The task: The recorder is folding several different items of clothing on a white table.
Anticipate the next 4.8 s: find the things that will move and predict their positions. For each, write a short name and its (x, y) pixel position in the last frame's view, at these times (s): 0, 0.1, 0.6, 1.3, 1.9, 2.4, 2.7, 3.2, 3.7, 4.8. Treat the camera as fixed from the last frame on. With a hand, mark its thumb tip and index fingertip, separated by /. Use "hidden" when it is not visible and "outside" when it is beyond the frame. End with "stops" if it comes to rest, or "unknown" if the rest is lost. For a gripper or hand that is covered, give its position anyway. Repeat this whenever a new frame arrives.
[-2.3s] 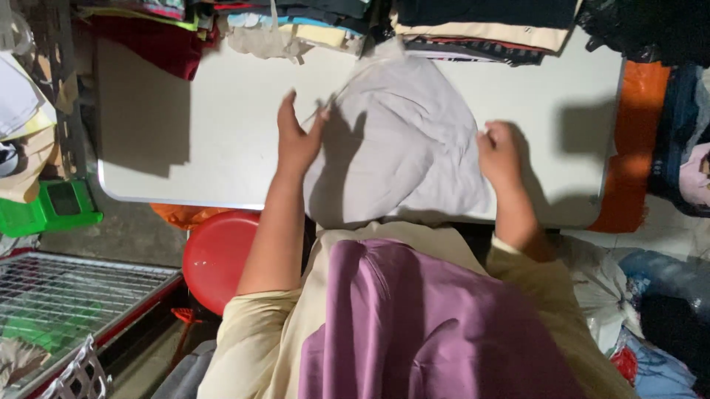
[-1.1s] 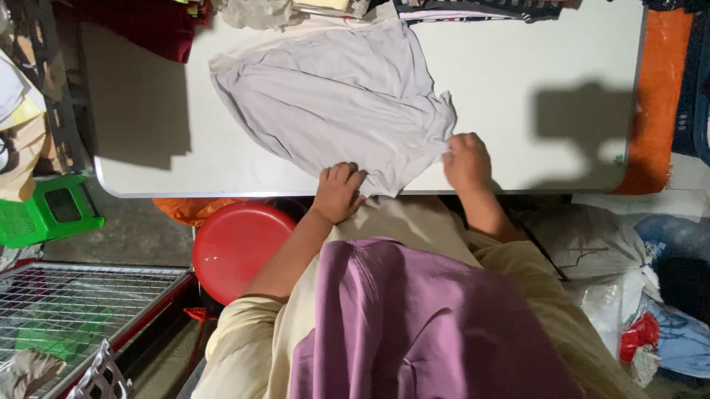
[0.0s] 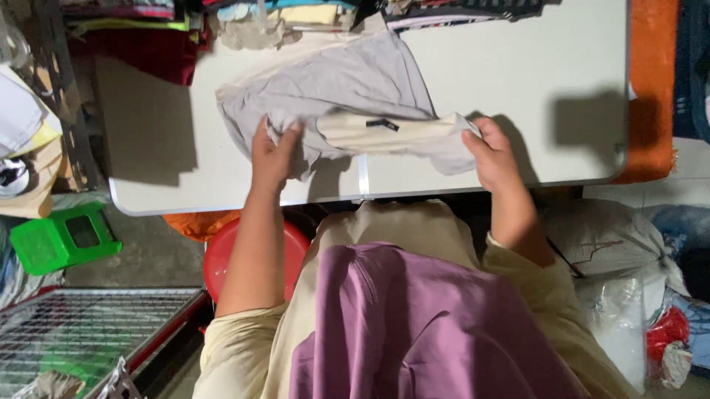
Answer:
light gray top with cream lining: (344, 105) (371, 109) (471, 130) (619, 71) (414, 108) (411, 104) (416, 108) (411, 116) (405, 110) (393, 122)
left hand: (295, 129)/(290, 111) (304, 108)/(296, 99) (408, 5)/outside outside (308, 91)/(307, 77) (352, 150)/(331, 116) (360, 189)/(365, 168) (338, 194)/(342, 175) (312, 159)/(308, 146) (319, 171)/(293, 149)
right hand: (465, 134)/(464, 125) (490, 134)/(487, 126) (620, 142)/(615, 122) (623, 233)/(613, 213) (363, 198)/(357, 182) (459, 129)/(483, 108) (401, 197)/(412, 164) (460, 197)/(464, 171) (511, 157)/(513, 148) (454, 153)/(469, 124)

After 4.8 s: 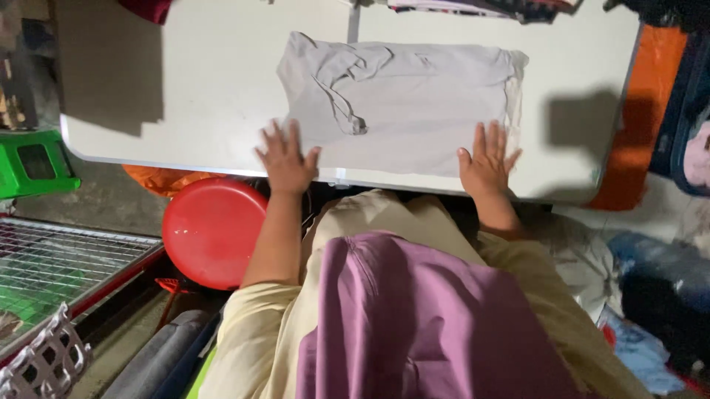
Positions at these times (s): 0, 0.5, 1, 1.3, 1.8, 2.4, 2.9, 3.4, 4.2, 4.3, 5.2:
light gray top with cream lining: (402, 111) (407, 112) (408, 120) (408, 120) (405, 114) (407, 104) (408, 117) (407, 121) (418, 112) (389, 112) (396, 119)
left hand: (320, 150)/(295, 122) (289, 95)/(296, 94) (326, 154)/(324, 125) (334, 160)/(328, 129) (333, 109)/(324, 77) (289, 27)/(296, 13) (313, 125)/(311, 111) (347, 120)/(325, 84) (329, 128)/(310, 100) (320, 125)/(305, 101) (325, 110)/(328, 111)
right hand: (458, 152)/(477, 126) (361, 135)/(353, 128) (375, 175)/(376, 145) (449, 159)/(467, 135) (486, 121)/(505, 96) (522, 62)/(524, 51) (496, 134)/(500, 109) (501, 125)/(529, 123) (471, 109)/(480, 84) (405, 121)/(419, 90) (424, 111)/(432, 101)

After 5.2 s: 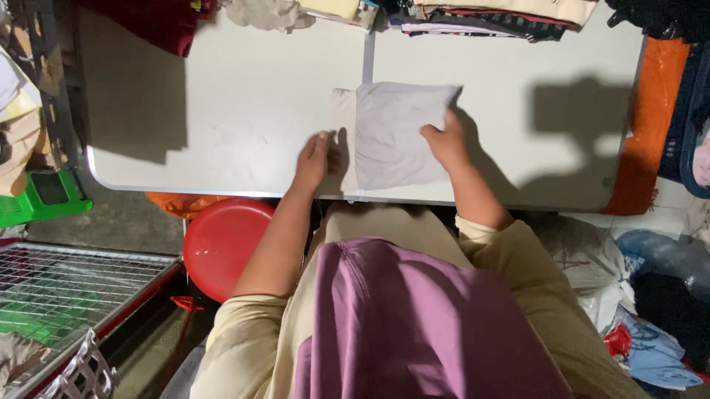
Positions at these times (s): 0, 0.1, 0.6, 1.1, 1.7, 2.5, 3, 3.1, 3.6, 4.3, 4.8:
light gray top with cream lining: (394, 135) (383, 124) (419, 131) (414, 125) (523, 32) outside stops
left hand: (325, 131)/(328, 130) (327, 127)/(350, 138) (290, 110)/(317, 107) (378, 147)/(362, 140) (452, 46)/outside outside (405, 153)/(408, 127) (406, 157)/(409, 131) (411, 159)/(415, 141) (505, 168)/(521, 149) (513, 170)/(525, 150)
right hand: (421, 127)/(428, 116) (405, 128)/(409, 105) (477, 173)/(461, 170) (441, 161)/(459, 157) (581, 84)/(589, 18) (598, 14)/(615, 7) (473, 145)/(479, 135) (461, 157)/(471, 143) (471, 168)/(472, 160) (667, 164)/(684, 160) outside

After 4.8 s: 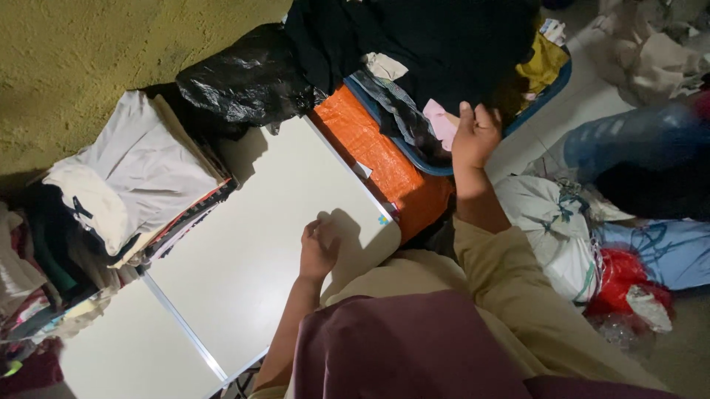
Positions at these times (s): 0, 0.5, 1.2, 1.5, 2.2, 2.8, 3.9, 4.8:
black T-shirt: (449, 50) (379, 120) (282, 236) (248, 279) (219, 291) (203, 324) (230, 297) (249, 306)
left hand: (337, 240)/(330, 220) (378, 224)/(341, 186) (243, 251)/(241, 231) (167, 316)/(171, 289) (237, 322)/(233, 322) (154, 379)/(139, 371) (239, 326)/(200, 319) (129, 324)/(109, 308)
right hand: (464, 104)/(468, 109) (384, 183)/(400, 194) (347, 222)/(338, 203) (305, 249)/(303, 237) (310, 251)/(310, 218) (304, 281)/(300, 269) (312, 254)/(294, 234) (341, 245)/(338, 220)

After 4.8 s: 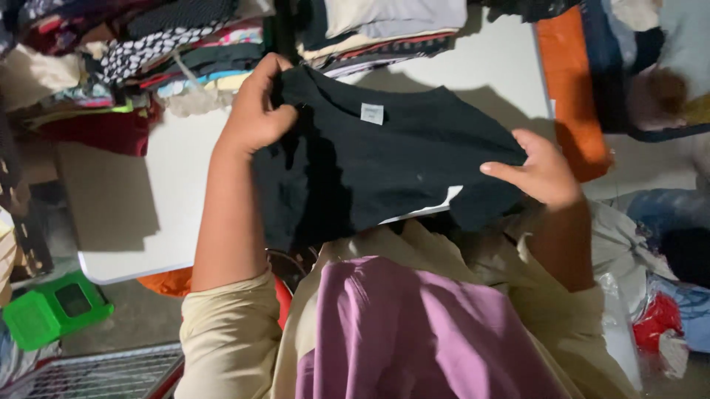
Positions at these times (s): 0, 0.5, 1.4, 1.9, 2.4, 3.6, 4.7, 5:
black T-shirt: (383, 161) (447, 124) (367, 102) (400, 122) (370, 127) (349, 138) (363, 134) (362, 137)
left hand: (292, 101)/(288, 74) (363, 10)/outside (213, 98)/(218, 97) (317, 181)/(291, 154) (260, 170)/(231, 153) (215, 254)/(218, 248) (218, 201)/(197, 202) (220, 219)/(208, 217)
right hand: (489, 162)/(497, 141) (617, 112)/(610, 94) (341, 255)/(325, 224) (369, 207)/(367, 190) (427, 176)/(424, 170) (510, 172)/(511, 172) (513, 141)/(540, 130) (509, 150)/(536, 139)

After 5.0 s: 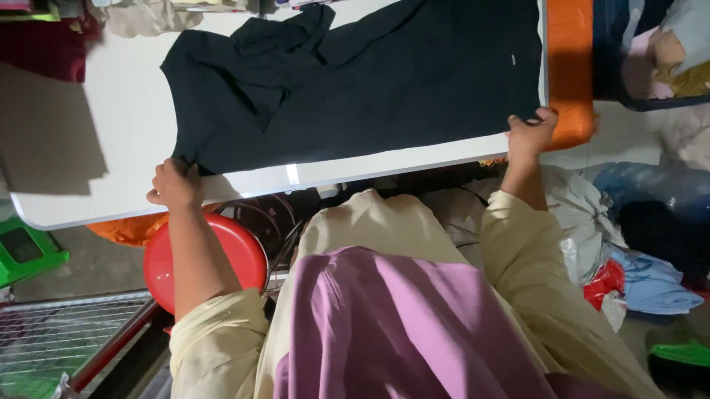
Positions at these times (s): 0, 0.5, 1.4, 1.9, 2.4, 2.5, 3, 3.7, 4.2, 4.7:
black T-shirt: (361, 89) (366, 107) (369, 113) (369, 105) (380, 101) (391, 116) stops
left hand: (194, 168)/(180, 165) (269, 157)/(242, 143) (196, 147)/(201, 148) (180, 147)/(225, 145) (211, 161)/(182, 142) (201, 153)/(174, 137) (278, 166)/(251, 137) (289, 162)/(265, 136) (289, 157)/(256, 138) (307, 99)/(279, 51)
right hand: (512, 119)/(541, 110) (406, 130)/(409, 109) (297, 159)/(284, 128) (263, 147)/(259, 144) (292, 149)/(302, 145) (290, 143)/(299, 141) (336, 170)/(332, 138) (493, 120)/(511, 88) (538, 112)/(571, 87) (501, 72)/(507, 34)

